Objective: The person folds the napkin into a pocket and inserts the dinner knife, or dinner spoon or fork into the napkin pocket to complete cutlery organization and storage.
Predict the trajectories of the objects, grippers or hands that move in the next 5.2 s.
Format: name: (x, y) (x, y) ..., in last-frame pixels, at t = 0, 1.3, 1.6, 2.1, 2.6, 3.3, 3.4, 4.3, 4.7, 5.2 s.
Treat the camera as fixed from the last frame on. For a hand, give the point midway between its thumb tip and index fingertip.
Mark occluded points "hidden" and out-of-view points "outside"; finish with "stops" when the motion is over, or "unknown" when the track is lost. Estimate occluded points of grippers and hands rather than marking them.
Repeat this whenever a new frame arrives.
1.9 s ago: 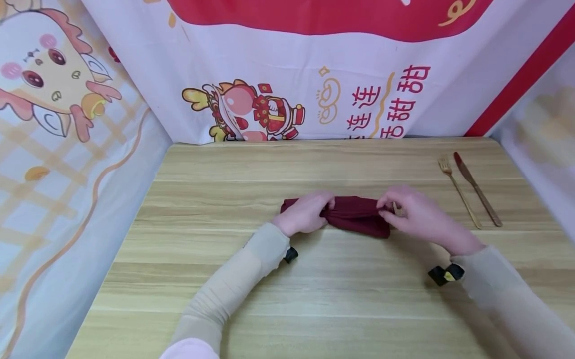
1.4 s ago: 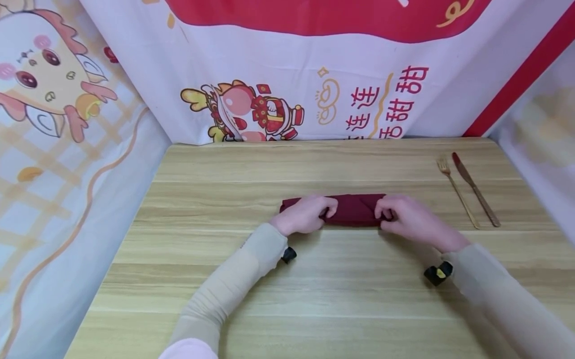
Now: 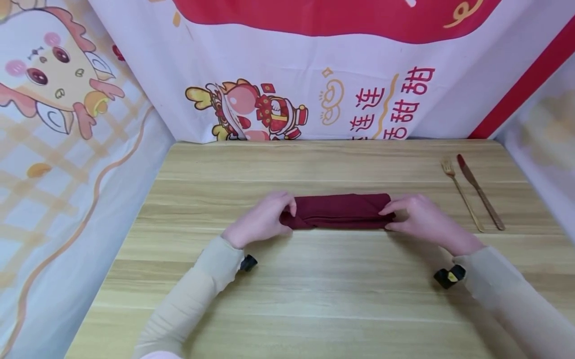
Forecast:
burgundy cloth napkin: (338, 211) (338, 209) (338, 209) (339, 193) (332, 194) (328, 213) stops
left hand: (289, 223) (291, 217) (291, 213) (283, 188) (278, 176) (281, 194) (280, 197) (291, 204) (297, 228) (302, 232)
right hand: (378, 221) (378, 217) (380, 215) (386, 191) (379, 176) (365, 196) (364, 198) (359, 204) (353, 221) unknown

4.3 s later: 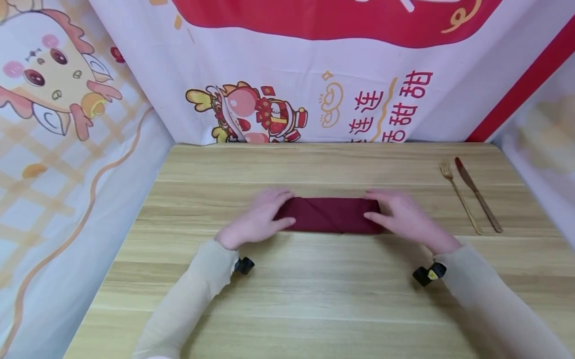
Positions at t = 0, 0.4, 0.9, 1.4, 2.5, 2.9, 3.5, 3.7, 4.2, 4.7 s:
left hand: (290, 205) (296, 229) (301, 233) (305, 246) (325, 258) (325, 263) (338, 267) (339, 267) (342, 262) unknown
right hand: (357, 205) (352, 222) unknown

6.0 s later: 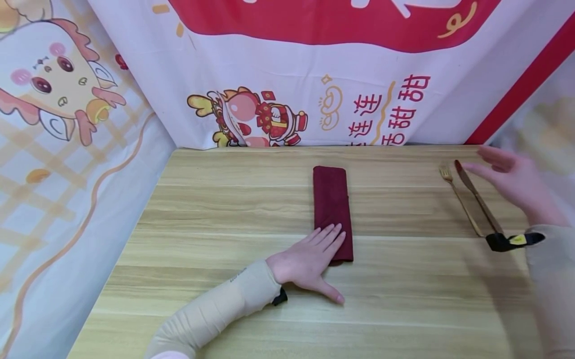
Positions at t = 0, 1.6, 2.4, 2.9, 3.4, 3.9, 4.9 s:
gold fork: (459, 198) (459, 198) (457, 199) (457, 200) (455, 197) (428, 190) (370, 202)
right hand: (466, 155) (459, 205) (454, 209) (455, 212) (452, 207) (423, 201) (369, 209)

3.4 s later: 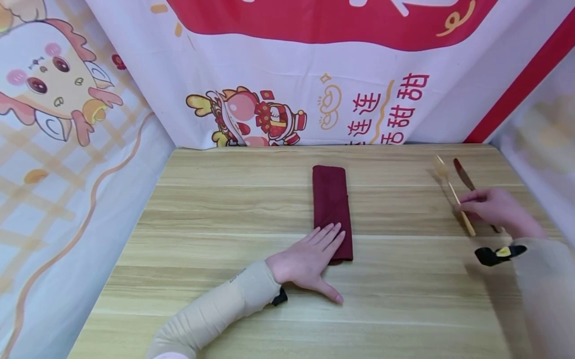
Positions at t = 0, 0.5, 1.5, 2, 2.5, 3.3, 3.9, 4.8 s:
gold fork: (455, 195) (426, 188) (369, 200) (336, 199) (321, 194) (307, 177) (312, 176) (319, 189)
left hand: (338, 264) (339, 262) (338, 219) (329, 193) (316, 184) (302, 168) (308, 168) (316, 184)
right hand: (452, 205) (423, 199) (368, 208) (336, 211) (323, 210) (317, 255) unknown

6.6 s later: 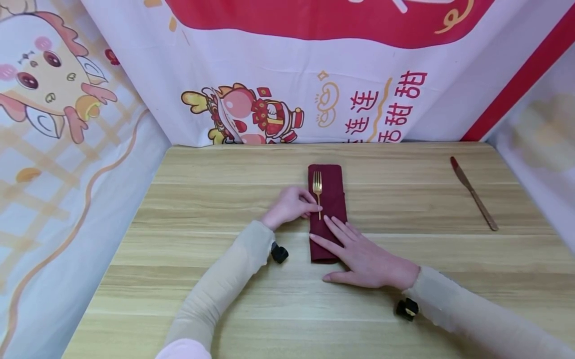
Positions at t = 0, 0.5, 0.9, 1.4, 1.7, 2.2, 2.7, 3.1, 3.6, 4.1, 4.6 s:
left hand: (315, 206) (314, 187) (322, 203) (337, 241) (340, 256) (340, 261) unknown

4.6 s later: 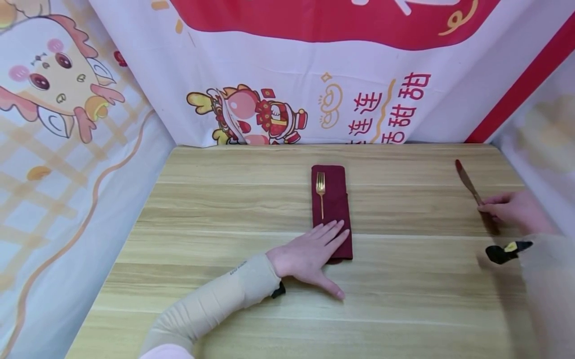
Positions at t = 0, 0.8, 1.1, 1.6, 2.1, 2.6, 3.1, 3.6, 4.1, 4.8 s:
gold dinner knife: (477, 196) (474, 196) (473, 197) (465, 185) (440, 174) (415, 173) (382, 180) (359, 178) (347, 172) (339, 173)
right hand: (475, 208) (475, 209) (473, 209) (464, 196) (438, 186) (413, 187) (382, 196) (359, 198) (349, 196) (337, 197)

